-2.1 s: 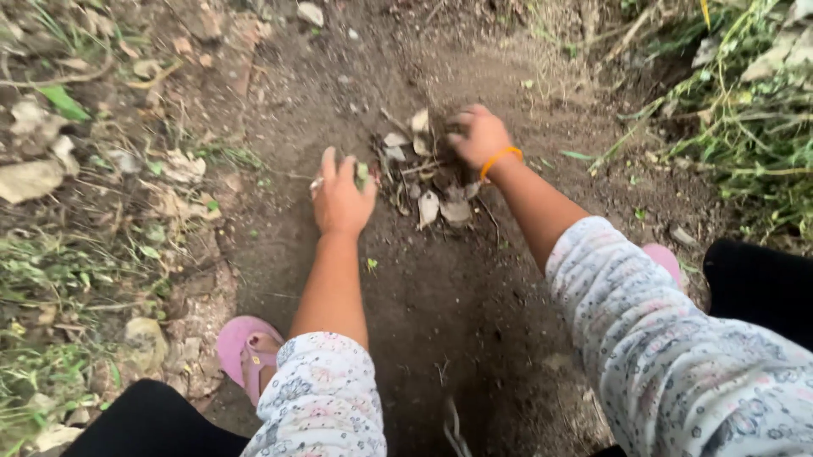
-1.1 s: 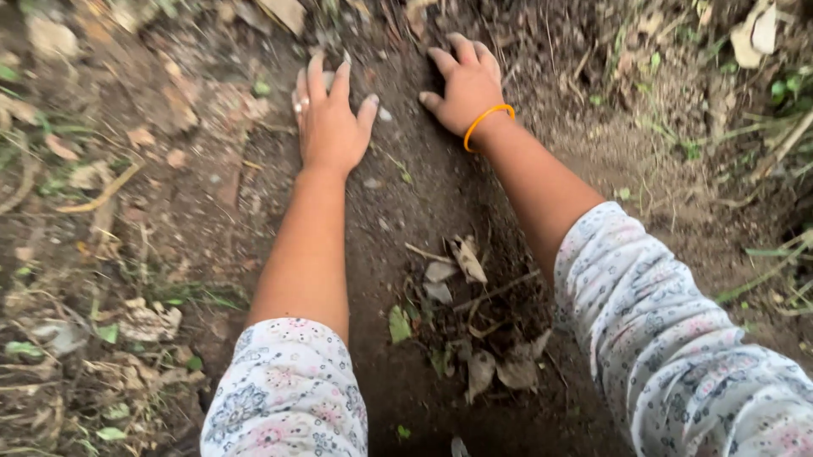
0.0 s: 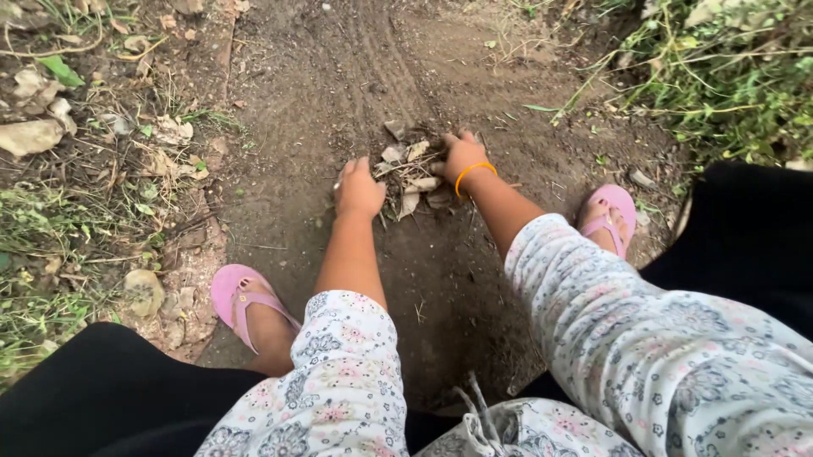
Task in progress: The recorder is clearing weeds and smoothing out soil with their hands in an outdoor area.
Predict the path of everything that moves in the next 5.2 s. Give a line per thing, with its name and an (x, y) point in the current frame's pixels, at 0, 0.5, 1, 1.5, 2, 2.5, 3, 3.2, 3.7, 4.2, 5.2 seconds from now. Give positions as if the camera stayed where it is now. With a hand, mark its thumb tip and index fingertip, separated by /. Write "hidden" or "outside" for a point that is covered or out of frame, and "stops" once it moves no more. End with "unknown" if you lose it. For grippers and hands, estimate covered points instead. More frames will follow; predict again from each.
bunch of dry leaves and twigs: (412, 170) (410, 158) (408, 157) (389, 189) (399, 178) (393, 167) (277, 158) (143, 147) hidden hidden hidden
small bunch of dry leaves and debris: hidden hidden hidden hidden hidden hidden hidden hidden hidden (376, 204) (406, 170)
left hand: (380, 186)/(364, 156) (357, 204)/(336, 169) (361, 183)/(364, 188) (351, 179)/(351, 146) (367, 205)/(370, 180) (372, 145)/(384, 149) (251, 134)/(274, 129) (122, 127)/(150, 110) outside (266, 169)/(226, 143) (400, 212)/(380, 167)
right hand: (434, 170)/(444, 137) (436, 180)/(440, 146) (423, 137)/(429, 116) (388, 170)/(373, 149) (415, 141)/(419, 111) (385, 140)/(385, 143) (269, 131)/(272, 124) (143, 111)/(153, 112) outside (321, 153)/(293, 135) (440, 185)/(434, 154)

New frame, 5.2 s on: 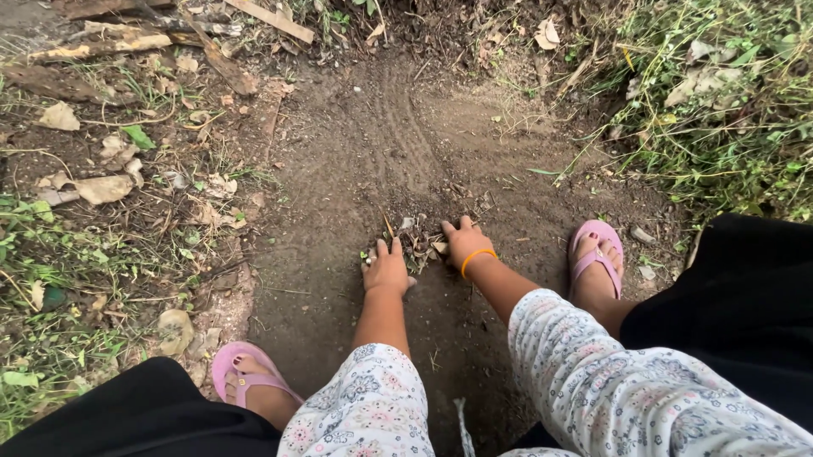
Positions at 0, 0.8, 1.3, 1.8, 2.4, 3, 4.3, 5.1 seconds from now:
small bunch of dry leaves and debris: (419, 241) (427, 242) (424, 254) (427, 251) (429, 254) (427, 211) outside hidden
left hand: (414, 282)/(393, 237) (380, 249)/(371, 239) (385, 264)/(387, 265) (432, 302)/(423, 254) (430, 271)/(431, 273) (409, 216)/(410, 201) outside outside
right hand: (453, 256)/(446, 225) (471, 250)/(468, 207) (467, 263)/(454, 256) (463, 269)/(456, 227) (451, 267)/(443, 261) (433, 214)/(432, 207) outside outside

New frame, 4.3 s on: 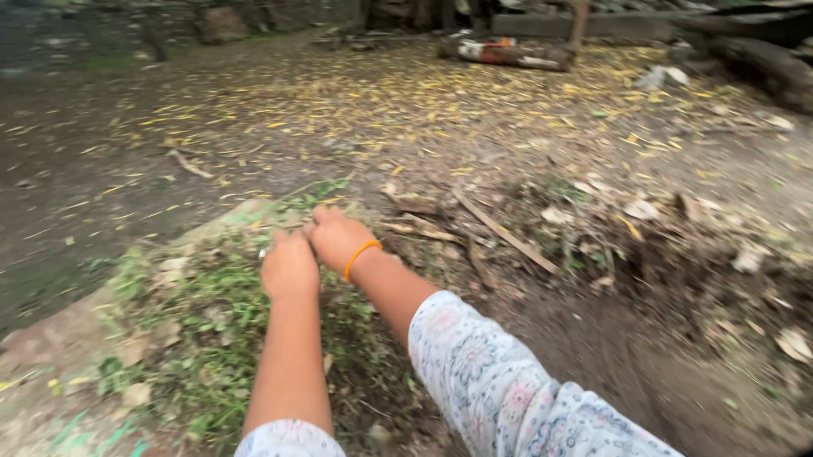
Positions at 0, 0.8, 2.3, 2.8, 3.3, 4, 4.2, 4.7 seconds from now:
handful of soil and leaf scraps: hidden hidden (643, 419) (649, 428) (640, 430) (632, 442) (632, 442) (625, 438)
left hand: (304, 242)/(301, 246) (254, 288)/(228, 269) (618, 419)/(610, 403) (628, 442)/(621, 422) (615, 437)/(608, 418) (571, 411)/(565, 409) (594, 419)/(576, 385) (628, 453)/(607, 412)
right hand: (316, 240)/(314, 237) (269, 290)/(251, 257) (680, 440)/(665, 412) outside/(641, 437) (653, 452)/(644, 441) (685, 433)/(674, 420) (703, 432)/(693, 417) (685, 429)/(669, 408)

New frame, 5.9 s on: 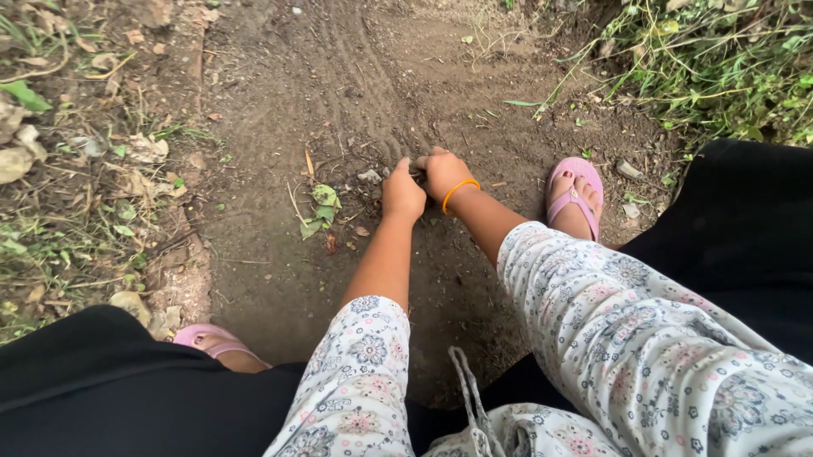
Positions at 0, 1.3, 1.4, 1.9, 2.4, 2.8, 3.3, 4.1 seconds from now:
handful of soil and leaf scraps: (418, 174) (145, 214) (47, 235) hidden hidden hidden hidden hidden
handful of soil and stones: hidden hidden hidden (374, 199) (336, 205) (371, 189) (386, 179) (384, 177)
left hand: (410, 185)/(402, 154) (139, 212)/(148, 202) (43, 235)/(38, 229) (96, 241)/(60, 259) (308, 236)/(300, 207) (360, 214)/(362, 196) (369, 206)/(371, 196) (377, 194)/(373, 182)
right hand: (428, 177)/(418, 169) (161, 212)/(167, 195) (48, 241)/(38, 217) (172, 267)/(142, 251) (348, 245)/(327, 198) (397, 214)/(381, 200) (432, 194)/(445, 164) (396, 183)/(391, 161)

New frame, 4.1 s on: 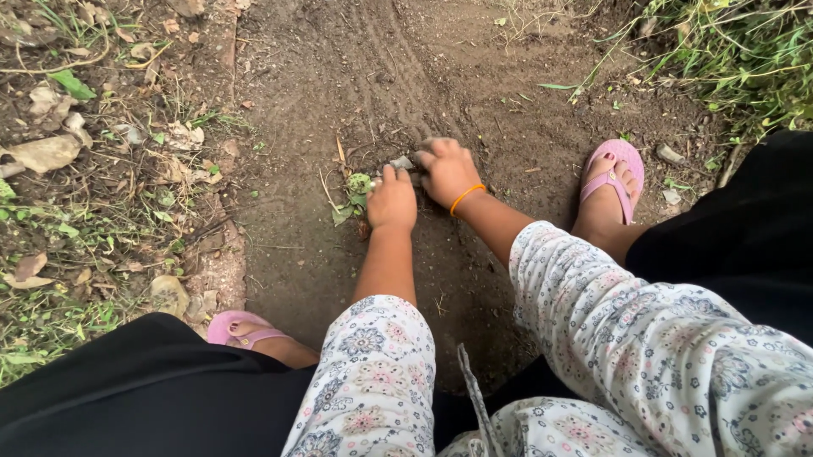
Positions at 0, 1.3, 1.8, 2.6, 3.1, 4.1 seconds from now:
handful of soil and stones: (412, 170) (390, 180) (351, 185) outside hidden hidden
left hand: (405, 187)/(401, 175) (385, 188)/(376, 166) (345, 190)/(343, 179) outside (247, 221)/(249, 221) (414, 206)/(395, 173)
right hand: (424, 176)/(419, 154) (399, 195)/(388, 173) (362, 206)/(355, 186) (22, 255)/outside (337, 203)/(328, 183) (497, 151)/(499, 125)

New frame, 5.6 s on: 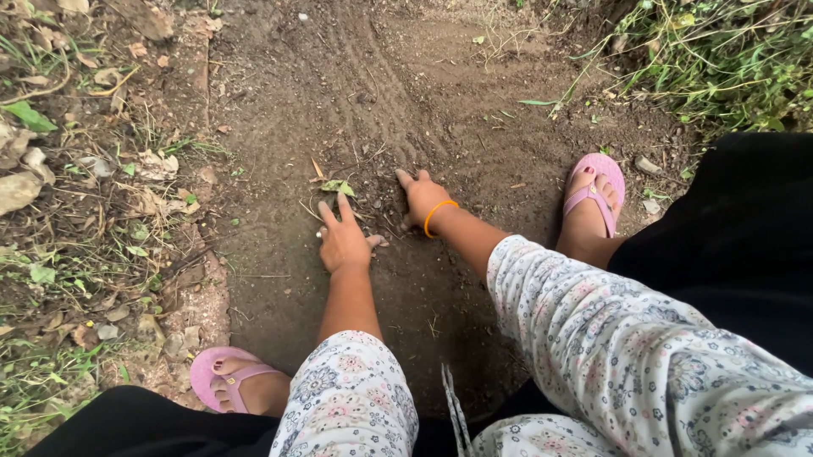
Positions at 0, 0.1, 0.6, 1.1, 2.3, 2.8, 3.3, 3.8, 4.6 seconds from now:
handful of loose soil: (384, 213) (381, 215) (364, 222) (374, 207) (413, 209) (422, 211) (412, 196) (407, 183) (268, 177)
green leafy sprig: (337, 187) (338, 186) (325, 170) (344, 172) (344, 172) (344, 172) (344, 172) (344, 172) hidden
left hand: (380, 240)/(336, 192) (377, 239)/(340, 193) (336, 218)/(315, 176) (357, 227)/(345, 198) (419, 236)/(395, 178) (406, 216)/(395, 190) (411, 206)/(406, 193) (404, 197)/(389, 176) (265, 185)/(257, 172)
right hand: (410, 229)/(398, 170) (405, 220)/(392, 174) (357, 217)/(339, 179) (391, 198)/(378, 176) (422, 204)/(407, 184) (434, 234)/(417, 184) (416, 207)/(410, 186) (409, 194)/(409, 176) (271, 196)/(268, 174)

